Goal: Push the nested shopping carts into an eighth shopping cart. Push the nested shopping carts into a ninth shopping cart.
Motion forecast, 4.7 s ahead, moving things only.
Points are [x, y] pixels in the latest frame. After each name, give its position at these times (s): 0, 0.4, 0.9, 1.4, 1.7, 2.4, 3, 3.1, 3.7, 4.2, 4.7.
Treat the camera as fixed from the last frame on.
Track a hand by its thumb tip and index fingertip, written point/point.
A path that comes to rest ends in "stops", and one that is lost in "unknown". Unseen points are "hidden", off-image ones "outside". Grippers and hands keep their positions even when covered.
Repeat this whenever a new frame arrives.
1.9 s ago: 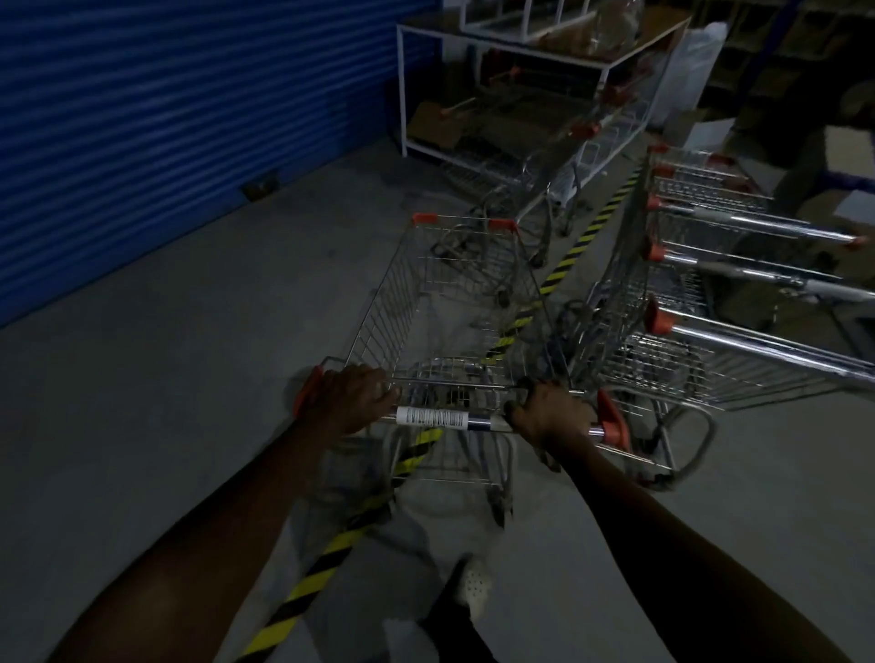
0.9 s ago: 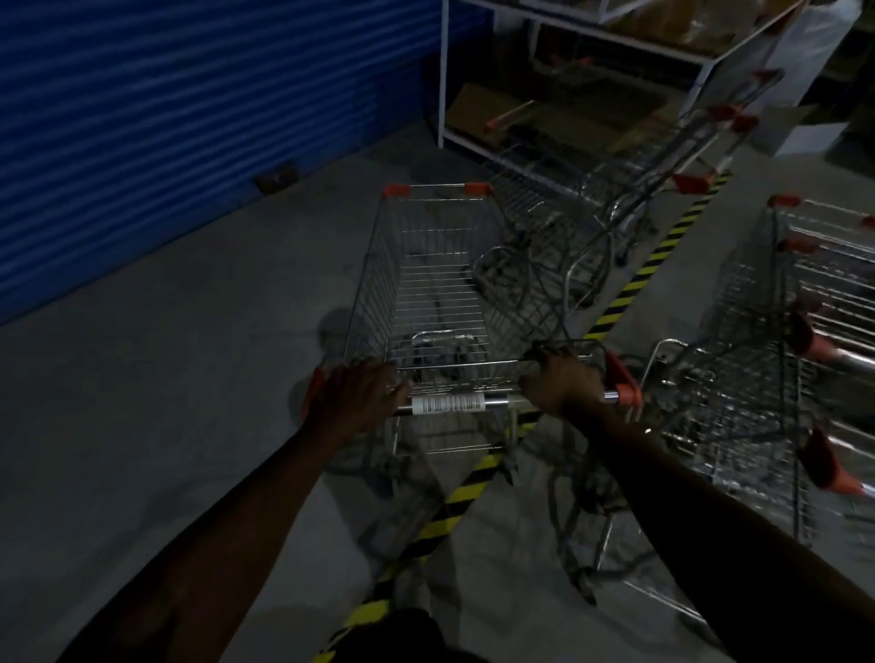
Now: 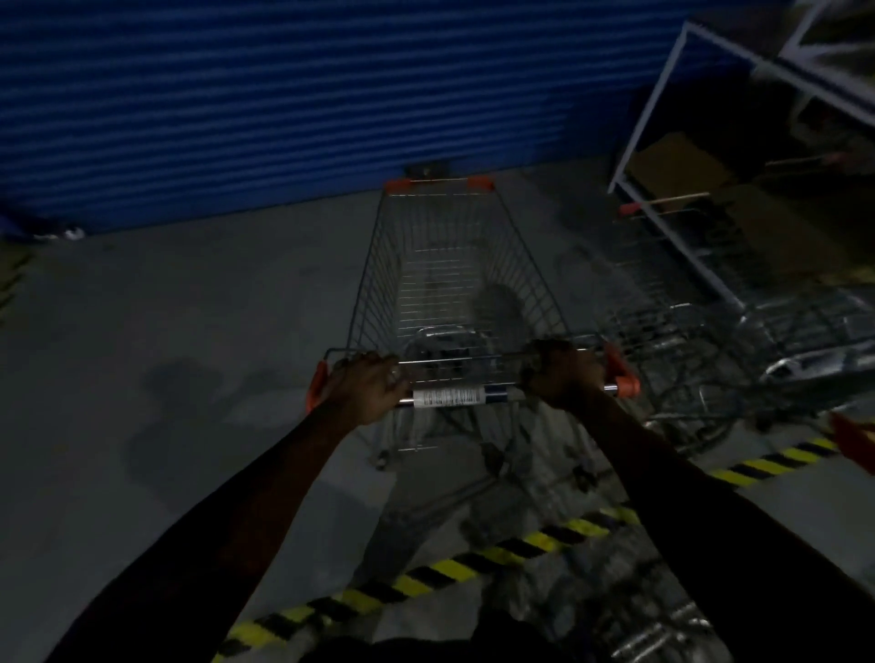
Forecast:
wire shopping cart with barcode label: [448, 294] [451, 301] [492, 336] [492, 345] [484, 349] [494, 349] [502, 350] [508, 352] [519, 368] stops
left hand: [409, 373]/[396, 367] [465, 399]/[445, 384] [528, 492]/[501, 467] [560, 521]/[525, 491] [570, 527]/[524, 502] [570, 538]/[531, 505] [576, 562]/[525, 486] [571, 568]/[537, 495] outside unknown
right hand: [521, 377]/[531, 352] [572, 379]/[570, 362] [651, 473]/[644, 437] [676, 489]/[665, 443] [685, 493]/[661, 447] [694, 513]/[678, 462] [663, 523]/[662, 504] [644, 545]/[646, 528] outside unknown

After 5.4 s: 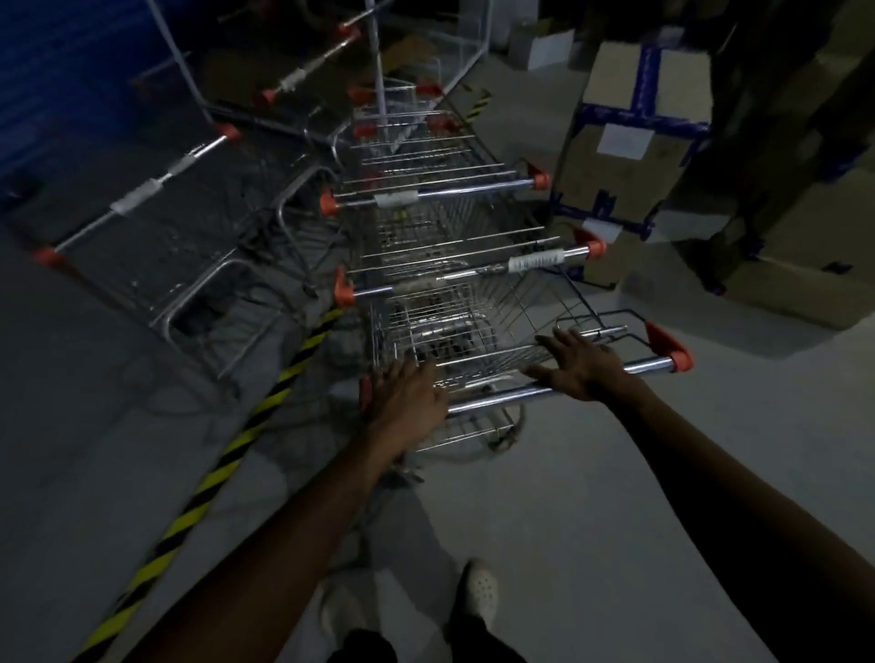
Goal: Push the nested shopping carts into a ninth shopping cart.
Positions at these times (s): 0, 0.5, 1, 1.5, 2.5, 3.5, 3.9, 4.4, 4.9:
wire shopping cart with one orange front corner: [458, 321] [459, 327] [467, 373] [475, 432] [428, 576] [234, 593] [139, 576] [49, 531] outside
left hand: [440, 385]/[432, 355] [438, 422]/[413, 396] [438, 569]/[410, 521] outside outside outside outside outside outside
right hand: [521, 365]/[539, 333] [531, 409]/[541, 384] [553, 554]/[568, 513] outside outside outside outside outside outside

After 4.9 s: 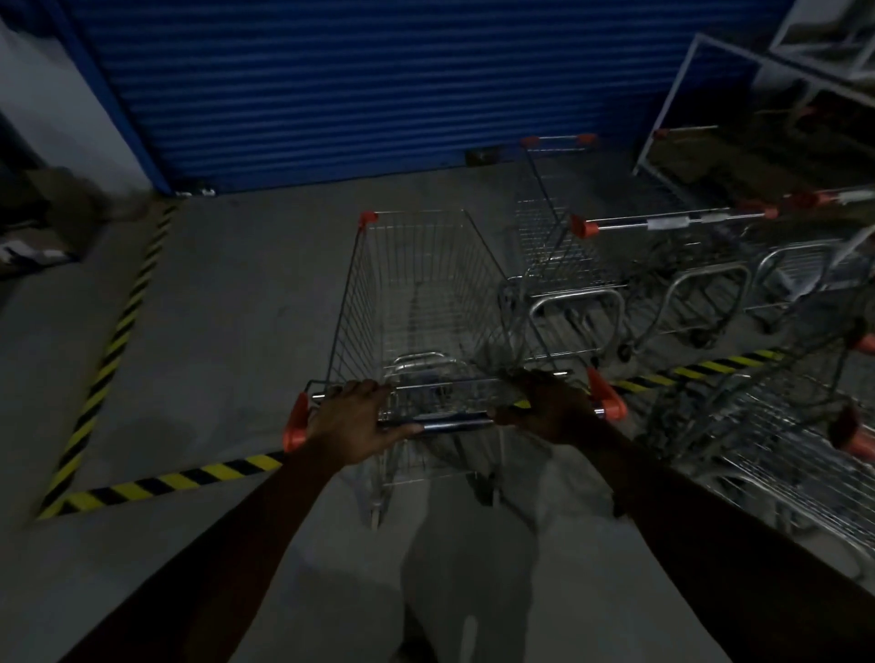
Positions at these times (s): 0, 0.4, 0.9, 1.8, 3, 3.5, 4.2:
wire shopping cart with one orange front corner: [427, 317] [454, 264] [466, 222] [461, 183] [475, 178] [478, 180] [432, 259]
left hand: [418, 425]/[392, 383] [458, 349]/[425, 327] [467, 293]/[435, 278] [458, 244]/[432, 232] [464, 236]/[435, 232] [477, 253]/[450, 248] [562, 269]/[546, 234]
right hand: [491, 410]/[504, 372] [516, 340]/[518, 308] [518, 285]/[521, 266] [502, 229]/[510, 232] [506, 229]/[511, 234] [515, 254]/[513, 236] [580, 277]/[599, 237]

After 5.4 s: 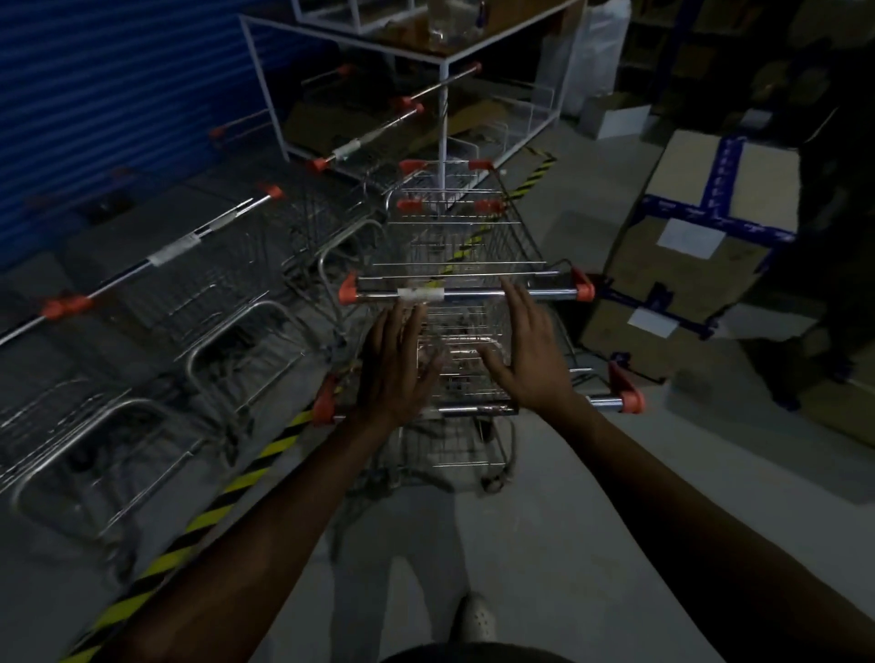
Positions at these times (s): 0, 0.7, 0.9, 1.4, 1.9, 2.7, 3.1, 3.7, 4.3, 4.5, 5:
wire shopping cart with worn handle label: [458, 328] [454, 343] [458, 357] [453, 404] [462, 468] outside outside outside outside outside outside
left hand: [439, 351]/[418, 313] [439, 421]/[414, 399] [431, 462]/[404, 432] [410, 621]/[390, 551] outside outside unknown
right hand: [479, 340]/[509, 288] [504, 409]/[517, 403] [502, 449]/[517, 442] [503, 584]/[520, 548] outside outside unknown

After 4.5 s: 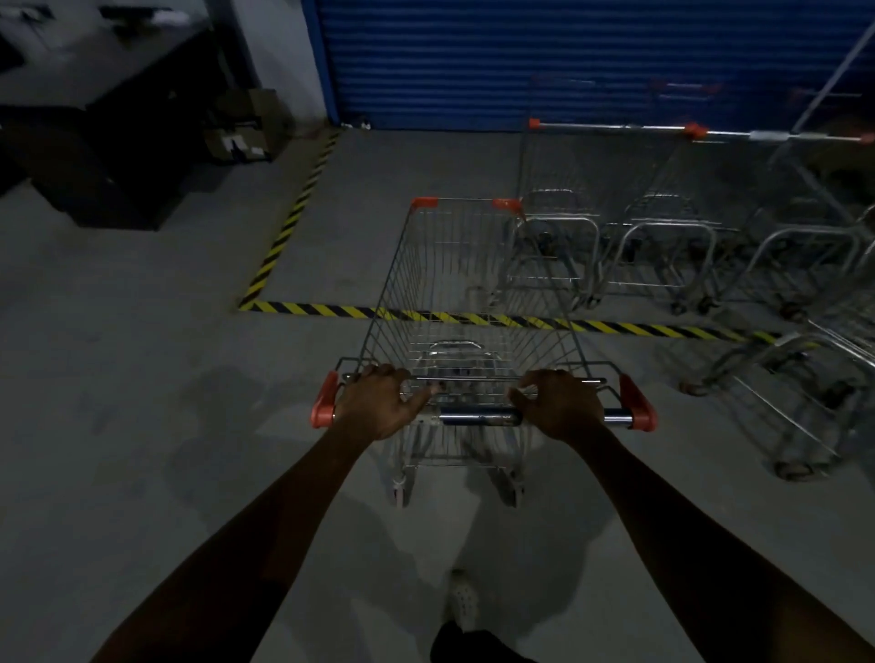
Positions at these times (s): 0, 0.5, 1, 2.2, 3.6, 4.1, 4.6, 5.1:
wire shopping cart with worn handle label: [468, 308] [453, 222] [419, 158] [431, 90] [443, 79] [433, 88] stops
left hand: [435, 388]/[410, 377] [425, 285]/[406, 288] [397, 197]/[383, 212] [413, 115]/[399, 132] [422, 110]/[412, 121] [421, 74]/[414, 65] outside outside
right hand: [507, 390]/[522, 384] [485, 288]/[499, 294] [446, 207]/[459, 223] [454, 131]/[460, 135] [460, 108]/[468, 123] [456, 93]/[469, 90] outside outside

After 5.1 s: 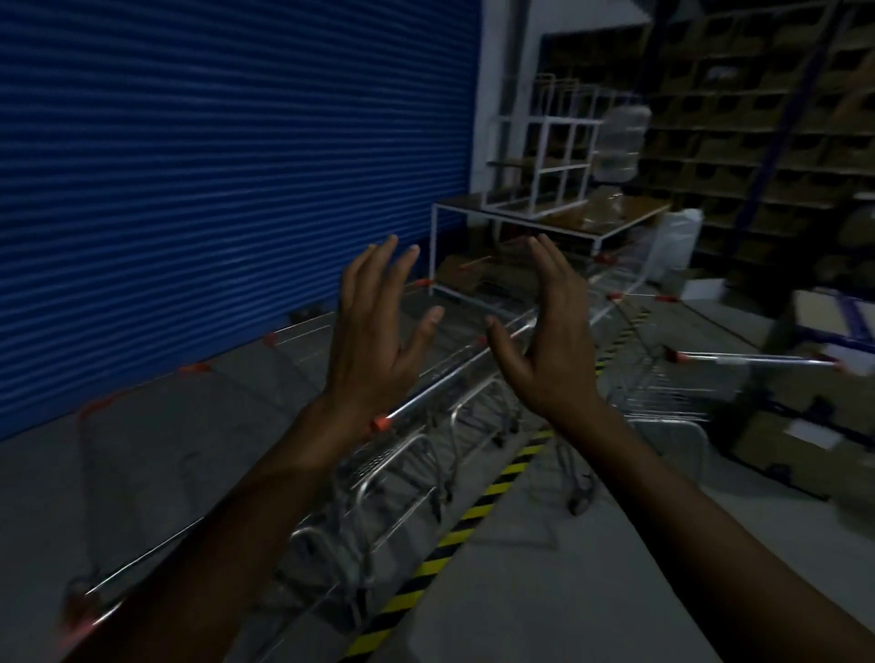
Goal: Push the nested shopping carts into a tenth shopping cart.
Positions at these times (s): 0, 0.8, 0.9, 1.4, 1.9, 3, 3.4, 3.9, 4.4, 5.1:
wire shopping cart with small white label: [677, 376] [677, 376] [677, 376] [677, 376] [677, 376] [665, 358] [667, 362] [694, 385] [728, 405] [790, 457]
left hand: [437, 300]/[412, 250] outside outside outside/[857, 257] [812, 283]/[799, 262] [716, 354]/[694, 355] [723, 362]/[700, 366] [754, 385]/[726, 392] [808, 418]/[772, 426] outside
right hand: [490, 311]/[532, 243] outside outside outside [864, 286]/outside [768, 357]/[760, 357] [780, 365]/[773, 364] [818, 396]/[811, 393] outside/[873, 429] outside

